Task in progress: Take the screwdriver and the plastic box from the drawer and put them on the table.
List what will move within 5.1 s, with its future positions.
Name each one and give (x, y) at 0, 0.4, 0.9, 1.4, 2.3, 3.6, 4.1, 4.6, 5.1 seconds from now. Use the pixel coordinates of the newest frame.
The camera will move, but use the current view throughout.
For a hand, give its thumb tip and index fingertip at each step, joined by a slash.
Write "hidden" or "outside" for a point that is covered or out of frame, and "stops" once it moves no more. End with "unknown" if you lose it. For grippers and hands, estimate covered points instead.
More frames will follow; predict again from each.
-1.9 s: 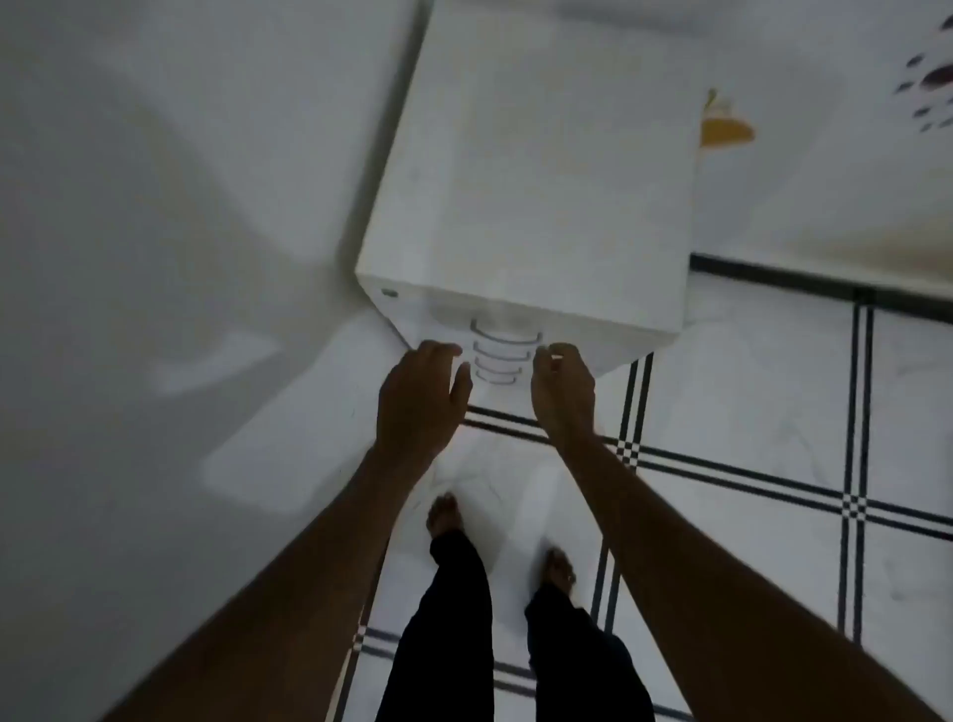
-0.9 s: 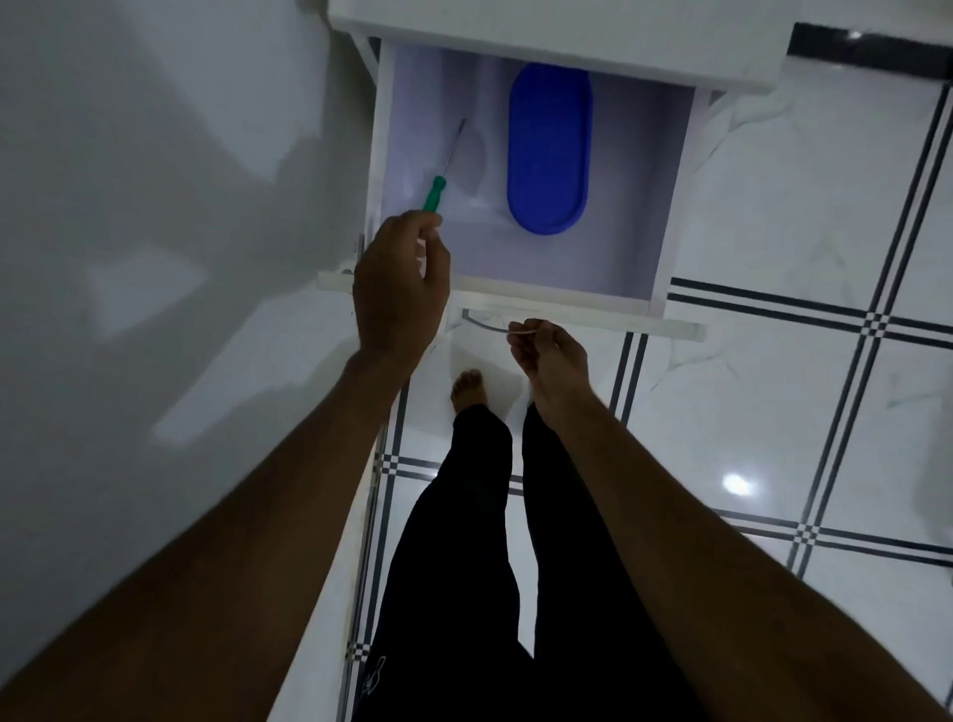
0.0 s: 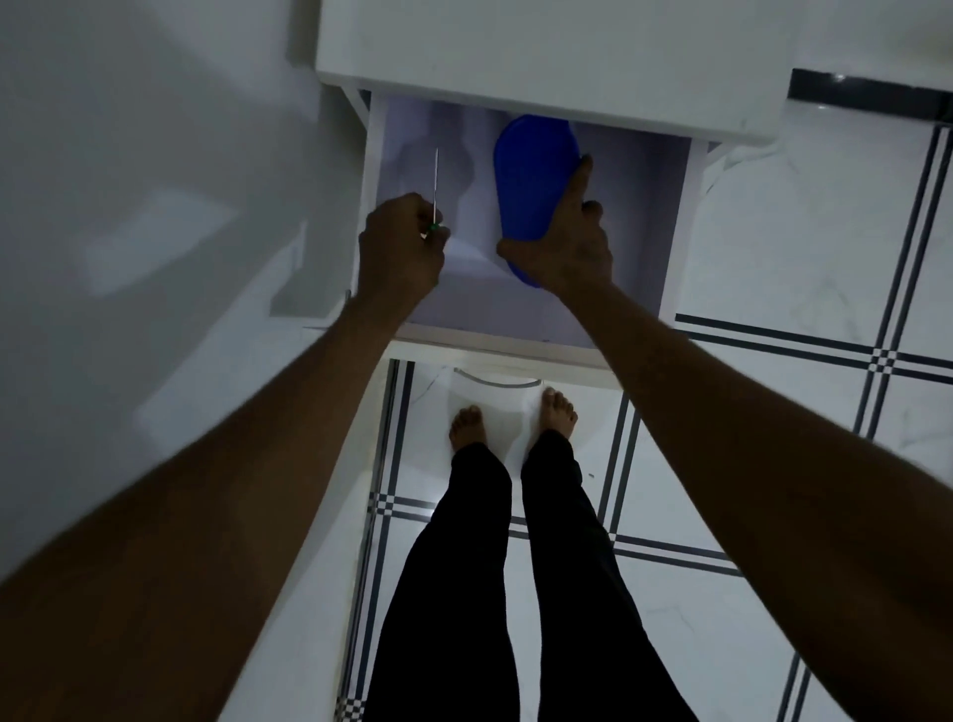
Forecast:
white top drawer with metal handle: (521, 253) (521, 253) (521, 243) (534, 176) (563, 129) hidden hidden hidden hidden
green-handled screwdriver: (435, 213) (390, 397) (416, 343) (445, 202) (627, 279) outside outside outside outside
oval plastic box with blue lid: (536, 193) (613, 352) (568, 463) (590, 325) (903, 370) hidden outside outside outside
left hand: (441, 226)/(431, 217) (390, 397)/(400, 385) (425, 343)/(424, 326) (452, 213)/(453, 190) (660, 251)/(642, 230) outside outside outside outside
right hand: (491, 244)/(587, 161) (548, 423)/(667, 315) (531, 530)/(616, 426) (552, 389)/(628, 309) (798, 429)/outside unknown

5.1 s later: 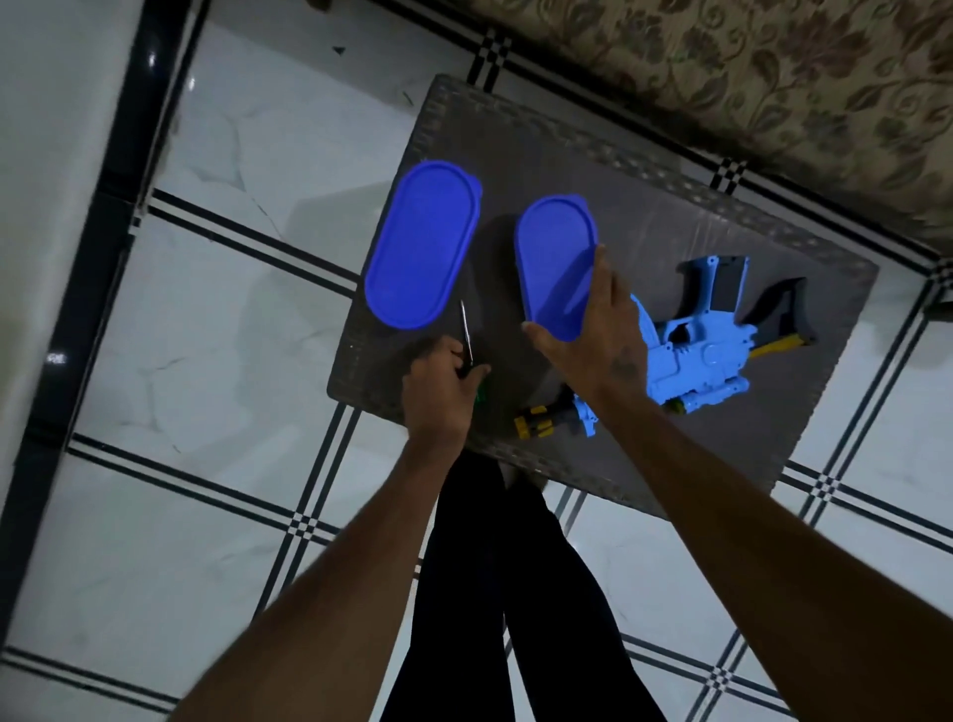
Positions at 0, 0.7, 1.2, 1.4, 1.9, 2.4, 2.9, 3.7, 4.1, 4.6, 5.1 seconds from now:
oval plastic box with blue lid: (423, 244) (423, 244) (423, 244) (423, 244) (423, 244) (423, 244) (423, 244) (423, 244) (423, 244) (435, 255) (411, 344)
left hand: (490, 365)/(466, 356) (690, 497)/(665, 500) outside outside outside outside outside/(929, 428) (666, 374)/(650, 390) (630, 347)/(619, 372) (649, 266)/(645, 283) (610, 336)/(596, 359)
right hand: (527, 319)/(606, 244) outside outside outside outside outside/(939, 183) (694, 277)/(604, 303) (590, 322)/(545, 368) (592, 324)/(549, 369) (486, 231)/(428, 251) (450, 328)/(393, 356)

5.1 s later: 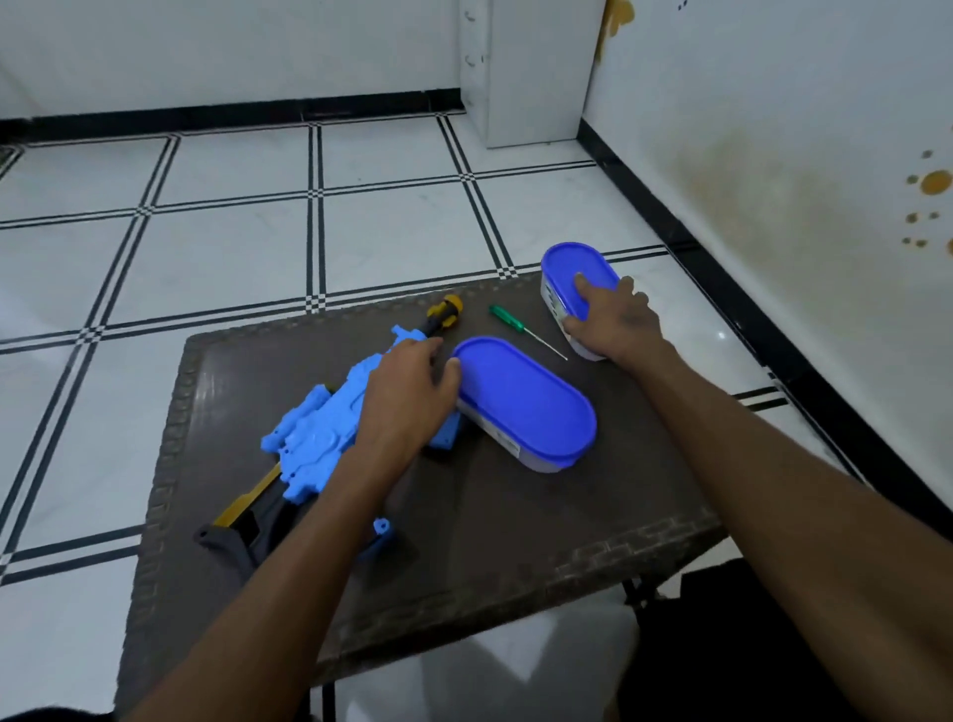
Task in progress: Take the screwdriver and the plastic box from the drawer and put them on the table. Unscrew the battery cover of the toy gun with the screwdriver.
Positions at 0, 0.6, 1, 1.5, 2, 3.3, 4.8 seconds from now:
green-handled screwdriver: (524, 329) (524, 329) (524, 329) (524, 329) (524, 329) (502, 316) (395, 471)
oval plastic box with blue lid: (523, 403) (513, 404) (601, 427) (607, 418) (618, 423) (642, 422) (642, 422)
blue toy gun: (343, 421) (343, 421) (343, 421) (343, 421) (343, 421) (352, 421) (362, 425)
left hand: (452, 359)/(443, 349) (457, 415)/(458, 408) (514, 429)/(510, 405) (524, 426)/(512, 396) (556, 442)/(552, 437) (392, 416)/(397, 397) (376, 493)/(324, 410)
right hand: (564, 317)/(584, 275) (503, 439)/(527, 359) (605, 474)/(613, 382) (653, 432)/(627, 354) (653, 390)/(679, 369) (498, 342)/(502, 323) (375, 493)/(356, 465)

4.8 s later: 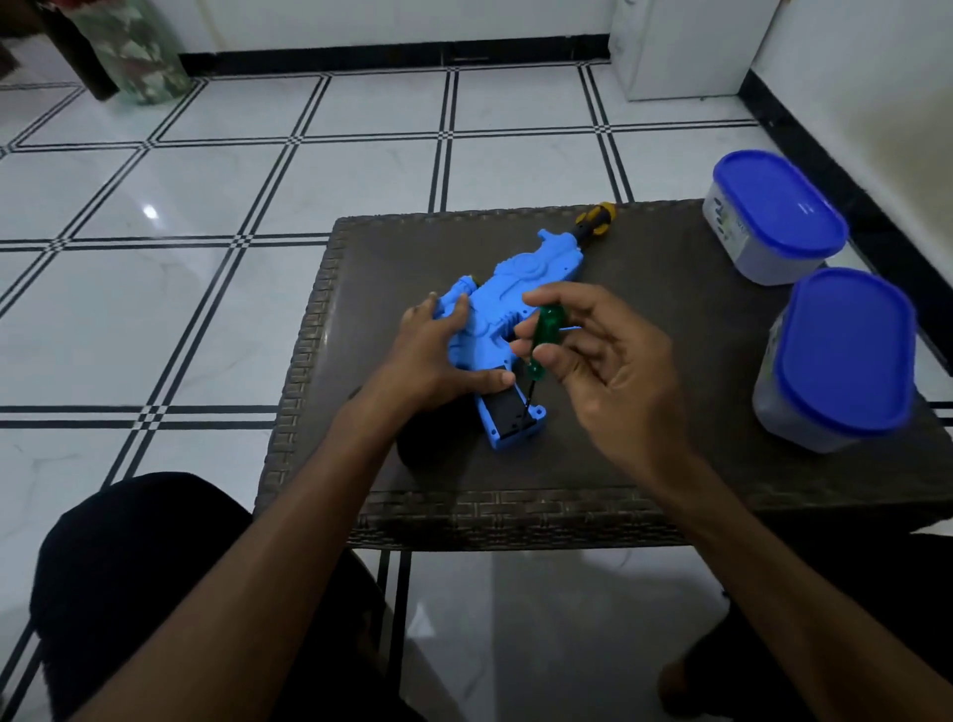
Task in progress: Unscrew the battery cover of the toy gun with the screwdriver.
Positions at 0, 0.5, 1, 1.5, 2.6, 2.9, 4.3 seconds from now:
green-handled screwdriver: (542, 345) (539, 345) (516, 353) (529, 346) (525, 355) (530, 352) (543, 339)
blue toy gun: (493, 320) (494, 320) (492, 313) (489, 313) (462, 318) stops
left hand: (507, 377)/(464, 290) (506, 375)/(464, 289) (525, 370)/(468, 313) (517, 380)/(472, 315) (491, 375)/(416, 313) stops
right hand: (533, 346)/(528, 299) (532, 347)/(523, 294) (500, 343)/(476, 316) (514, 345)/(494, 312) (496, 362)/(492, 336) (524, 335)/(490, 307) (518, 344)/(505, 312)

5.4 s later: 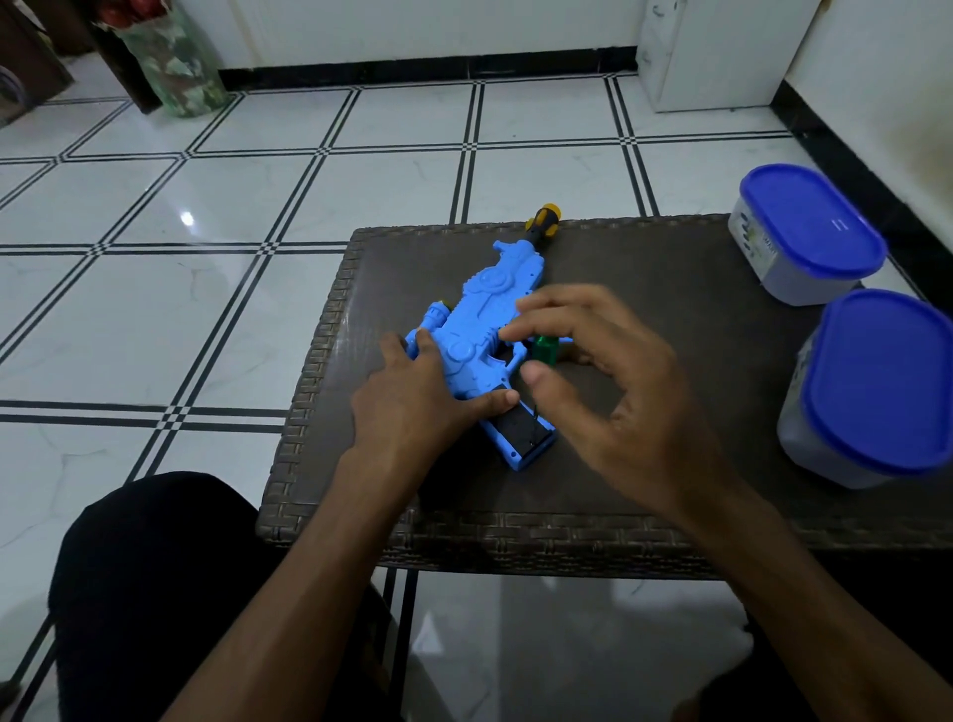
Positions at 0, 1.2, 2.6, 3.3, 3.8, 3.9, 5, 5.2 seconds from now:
left hand: (511, 395)/(426, 325) (514, 396)/(425, 325) (512, 394)/(424, 325) (508, 392)/(425, 324) (508, 394)/(426, 326) (510, 393)/(426, 326) (522, 426)/(425, 324) (521, 422)/(426, 329)
right hand: (529, 369)/(511, 340) (541, 362)/(528, 317) (538, 358)/(522, 314) (527, 372)/(495, 351) (509, 379)/(499, 357) (517, 372)/(504, 341) (532, 375)/(514, 336) (520, 381)/(514, 349)

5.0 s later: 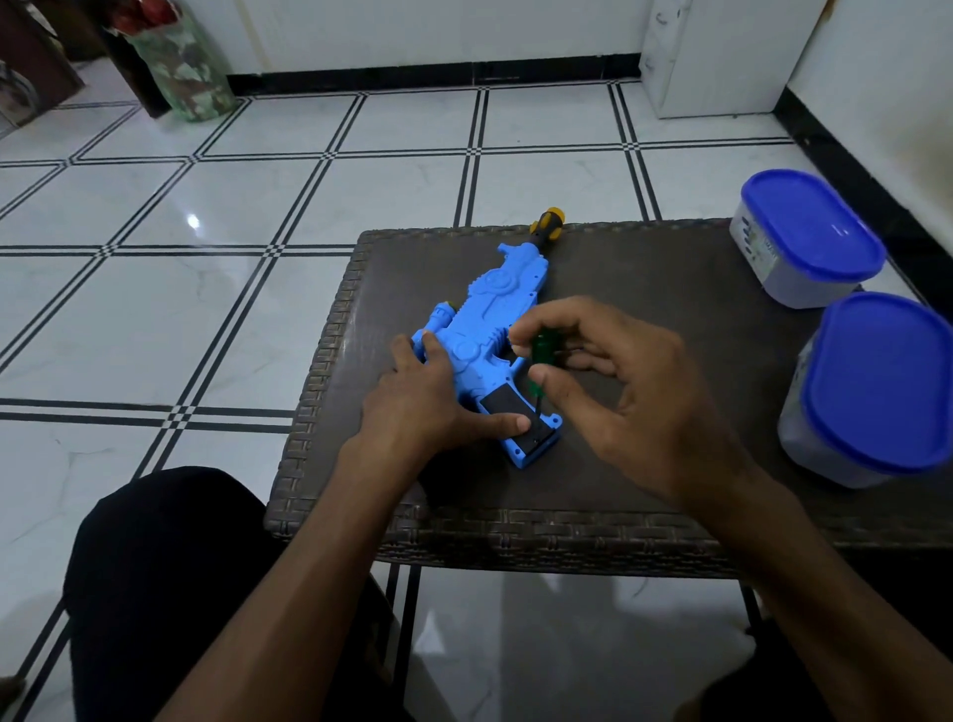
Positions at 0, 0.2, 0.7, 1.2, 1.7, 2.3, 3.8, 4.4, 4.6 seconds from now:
green-handled screwdriver: (541, 365) (540, 368) (544, 371) (554, 376) (538, 374) (542, 367) (544, 375) (569, 359) (553, 374)
right hand: (536, 372)/(519, 333) (524, 377)/(519, 346) (530, 376)/(515, 344) (549, 358)/(534, 327) (519, 385)/(506, 351) (536, 365)/(515, 321) (538, 363)/(520, 334) (572, 338)/(555, 304) (554, 356)/(535, 324)

